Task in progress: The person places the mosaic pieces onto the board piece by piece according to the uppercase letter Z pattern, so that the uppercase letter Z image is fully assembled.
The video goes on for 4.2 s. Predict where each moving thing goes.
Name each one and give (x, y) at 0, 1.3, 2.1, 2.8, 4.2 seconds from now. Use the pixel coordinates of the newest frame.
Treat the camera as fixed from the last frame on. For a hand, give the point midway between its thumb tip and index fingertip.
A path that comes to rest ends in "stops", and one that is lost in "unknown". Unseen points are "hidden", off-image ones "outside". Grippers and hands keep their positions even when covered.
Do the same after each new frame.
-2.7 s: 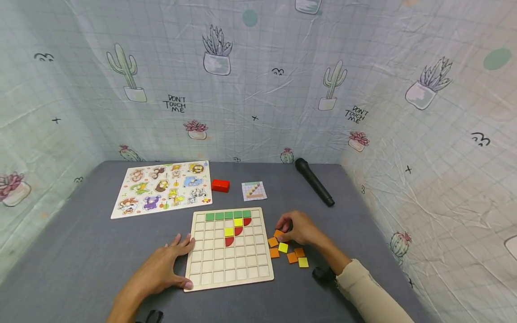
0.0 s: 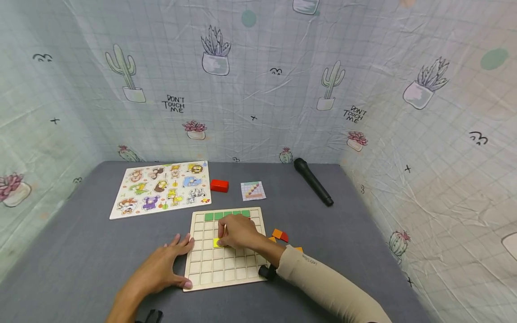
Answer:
red quarter-circle tile: (284, 238) (284, 238) (284, 238) (288, 234) (219, 254)
right hand: (218, 243) (292, 247) (293, 254) (281, 239) (218, 251)

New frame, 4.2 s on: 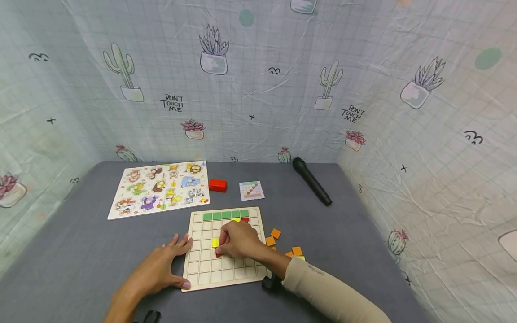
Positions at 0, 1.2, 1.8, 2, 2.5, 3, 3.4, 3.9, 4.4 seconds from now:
yellow square tile: (301, 259) (301, 259) (300, 262) (299, 264) (295, 267) (269, 255) (230, 253) (208, 253) (206, 255)
right hand: (217, 251) (276, 241) (297, 263) (297, 266) (293, 271) (267, 257) (229, 253) (207, 251) (205, 253)

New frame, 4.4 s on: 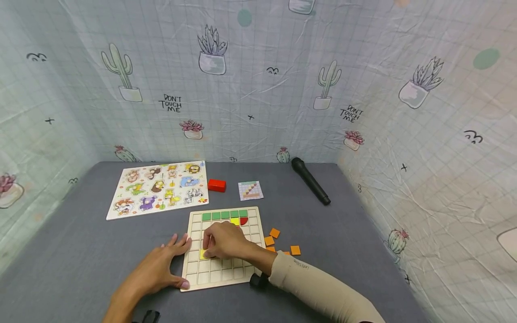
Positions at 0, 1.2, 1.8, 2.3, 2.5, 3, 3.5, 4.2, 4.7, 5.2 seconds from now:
orange square tile: (275, 233) (274, 233) (267, 233) (229, 248) (215, 255) (203, 264) stops
right hand: (204, 253) (271, 232) (263, 232) (229, 249) (215, 256) (203, 264) (208, 263) (261, 245) (266, 244) (257, 241)

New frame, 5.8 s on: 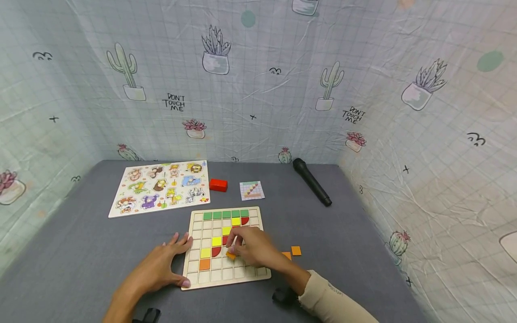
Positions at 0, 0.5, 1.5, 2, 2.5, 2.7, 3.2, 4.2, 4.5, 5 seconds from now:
orange square tile: (232, 255) (216, 263) stops
orange square tile: (272, 253) (272, 253) (272, 253) (272, 252) (263, 247) (251, 249) (230, 260) stops
right hand: (227, 251) (216, 261) (257, 253) (270, 255) (260, 247) (250, 250) (229, 260) (257, 255) (277, 256) (283, 259)

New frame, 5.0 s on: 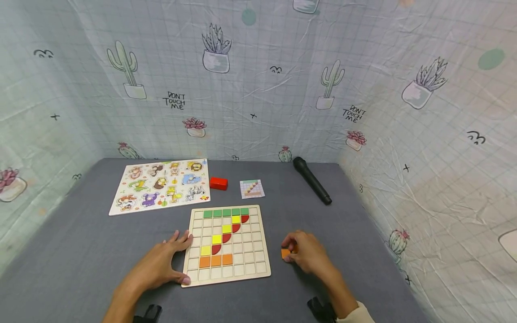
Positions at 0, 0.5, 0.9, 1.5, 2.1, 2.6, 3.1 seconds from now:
orange square tile: (285, 253) (278, 250) (256, 248) (239, 258) stops
right hand: (282, 257) (273, 253) (256, 249) (239, 258) (248, 252) (288, 248) unknown

